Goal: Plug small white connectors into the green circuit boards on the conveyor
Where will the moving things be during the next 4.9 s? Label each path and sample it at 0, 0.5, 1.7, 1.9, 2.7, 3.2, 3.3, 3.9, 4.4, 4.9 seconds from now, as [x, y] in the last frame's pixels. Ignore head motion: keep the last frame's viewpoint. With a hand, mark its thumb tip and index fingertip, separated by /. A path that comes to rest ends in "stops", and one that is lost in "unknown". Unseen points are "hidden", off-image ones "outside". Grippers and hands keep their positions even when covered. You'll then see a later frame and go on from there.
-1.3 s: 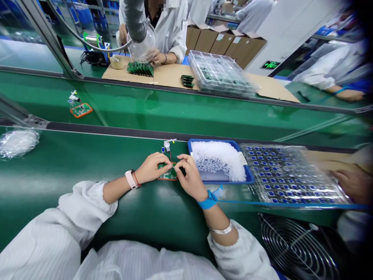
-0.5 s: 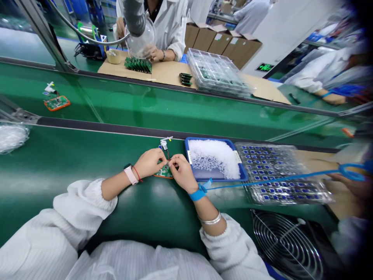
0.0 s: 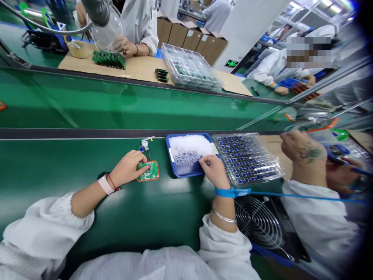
green circuit board in orange housing with wires: [148, 171] [146, 171] [142, 175] [144, 175] [150, 179] [145, 181] [145, 181] hidden [115, 110] [106, 107]
left hand: [148, 166]/[145, 165] [148, 166]/[145, 165] [150, 166]/[149, 167] [152, 169]/[155, 169] [149, 166]/[148, 169] [147, 164]/[146, 168] [148, 165]/[144, 165] [143, 129]/[141, 125] [118, 120]/[111, 106] [118, 117]/[115, 109]
right hand: [201, 161]/[201, 164] [198, 160]/[198, 165] [183, 160]/[181, 164] [155, 169]/[153, 173] [153, 168]/[152, 170] [154, 167]/[153, 170] [153, 167]/[152, 171] [212, 157]/[212, 159] [208, 155]/[210, 155] [209, 154]/[208, 156]

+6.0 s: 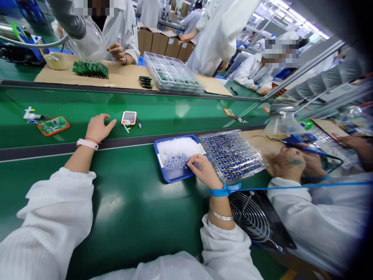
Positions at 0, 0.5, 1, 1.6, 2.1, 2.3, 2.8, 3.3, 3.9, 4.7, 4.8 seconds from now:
green circuit board in orange housing with wires: [129, 118] [123, 115] [115, 116] [144, 128] [135, 171] [133, 174] [127, 195] [127, 193] [132, 191] [126, 193] [126, 193]
left hand: [116, 121]/[111, 118] [127, 123]/[119, 113] [111, 117]/[106, 112] [139, 134]/[145, 131] [136, 183]/[143, 176] [138, 182]/[140, 163] [141, 179]/[143, 180] [139, 179]/[140, 182] [139, 180]/[141, 180] [142, 179]/[143, 180] [143, 179]/[143, 180]
right hand: [189, 163]/[189, 166] [189, 168]/[188, 170] [187, 166]/[187, 170] [190, 165]/[189, 167] [189, 167]/[188, 170] [189, 165]/[189, 169] [144, 178]/[143, 181] [144, 179]/[144, 183] [175, 165]/[174, 168] [164, 171]/[163, 174] [152, 177]/[151, 181]

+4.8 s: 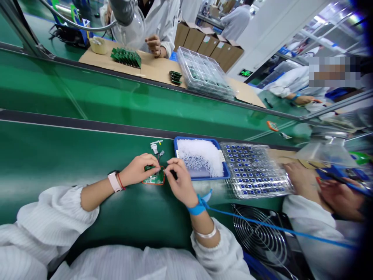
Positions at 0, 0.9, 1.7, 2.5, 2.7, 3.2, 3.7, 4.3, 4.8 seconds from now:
green circuit board in orange housing with wires: [154, 176] [158, 177] [165, 114] [92, 109] [75, 102] stops
left hand: [160, 169]/[160, 171] [154, 187]/[159, 167] [149, 118]/[145, 104] [145, 120]/[142, 109] [146, 121]/[143, 112] [145, 121]/[142, 114] [143, 121]/[142, 117] stops
right hand: [169, 169]/[167, 172] [191, 165]/[187, 166] [205, 169]/[200, 167] unknown

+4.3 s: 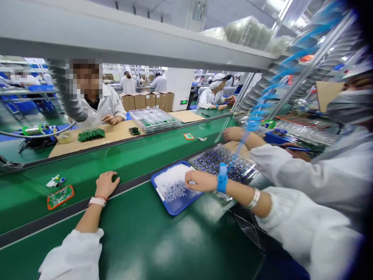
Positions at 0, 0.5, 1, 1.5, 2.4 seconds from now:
right hand: [188, 187]/[188, 190] [188, 193]/[189, 193] [193, 184]/[195, 182] stops

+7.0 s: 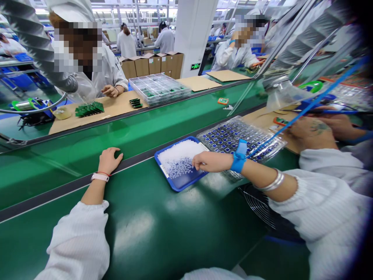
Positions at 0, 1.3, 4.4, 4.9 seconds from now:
right hand: [201, 168]/[200, 173] [200, 168]/[191, 169] unknown

